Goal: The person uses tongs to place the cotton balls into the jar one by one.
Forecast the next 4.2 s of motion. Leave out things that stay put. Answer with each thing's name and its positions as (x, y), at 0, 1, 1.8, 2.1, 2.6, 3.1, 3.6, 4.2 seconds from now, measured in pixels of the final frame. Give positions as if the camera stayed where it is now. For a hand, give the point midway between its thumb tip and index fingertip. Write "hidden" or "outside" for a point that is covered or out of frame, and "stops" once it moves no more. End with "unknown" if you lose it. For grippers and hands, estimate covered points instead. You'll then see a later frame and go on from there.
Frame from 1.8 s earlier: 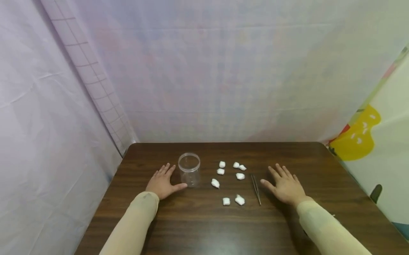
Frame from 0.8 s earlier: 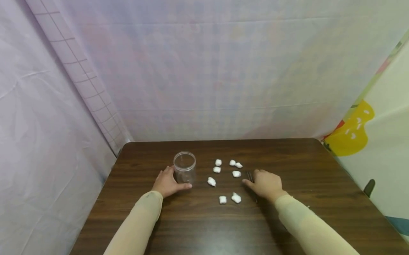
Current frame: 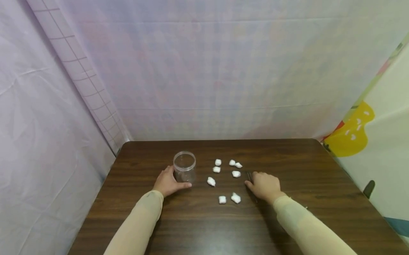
metal tweezers: (251, 182) (250, 177) (246, 191) (246, 192) (245, 194) (245, 194) (244, 183) (218, 157)
white cotton ball: (236, 198) (236, 198) (236, 198) (236, 198) (236, 199) (236, 198) (234, 186) (207, 158)
right hand: (255, 181) (255, 179) (251, 191) (251, 193) (251, 195) (251, 194) (248, 183) (223, 158)

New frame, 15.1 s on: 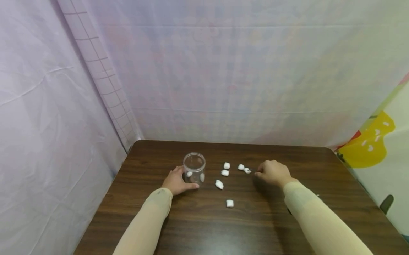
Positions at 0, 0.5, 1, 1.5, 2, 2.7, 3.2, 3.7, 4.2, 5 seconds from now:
metal tweezers: (258, 172) (258, 172) (258, 171) (261, 170) (257, 164) (221, 156) (211, 160) stops
white cotton ball: (247, 171) (248, 171) (247, 170) (250, 168) (245, 162) (208, 154) (199, 160) (199, 161) (198, 163) (195, 183)
right hand: (261, 172) (261, 172) (261, 171) (264, 170) (260, 165) (226, 156) (216, 161) stops

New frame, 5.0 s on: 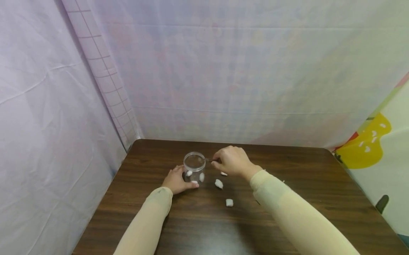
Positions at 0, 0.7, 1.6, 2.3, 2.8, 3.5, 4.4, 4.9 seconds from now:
metal tweezers: (213, 161) (229, 158) (248, 165) (254, 167) (253, 167) (251, 169) stops
right hand: (218, 161) (232, 160) (251, 165) (257, 167) (256, 167) stops

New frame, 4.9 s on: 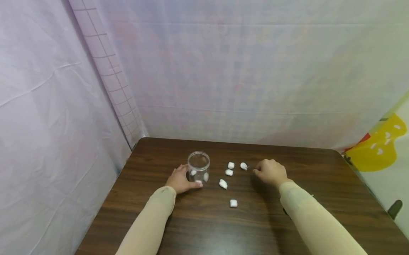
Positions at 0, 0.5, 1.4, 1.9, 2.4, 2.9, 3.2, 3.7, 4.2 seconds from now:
metal tweezers: (255, 169) (258, 168) (259, 166) (259, 166) (258, 169) (258, 170) (256, 170) (259, 169) (250, 159)
white cotton ball: (243, 166) (246, 166) (248, 165) (249, 169) (249, 169) (248, 169) (248, 170) (250, 167) (240, 158)
right hand: (259, 169) (261, 168) (263, 166) (262, 165) (262, 170) (262, 172) (260, 172) (262, 170) (253, 160)

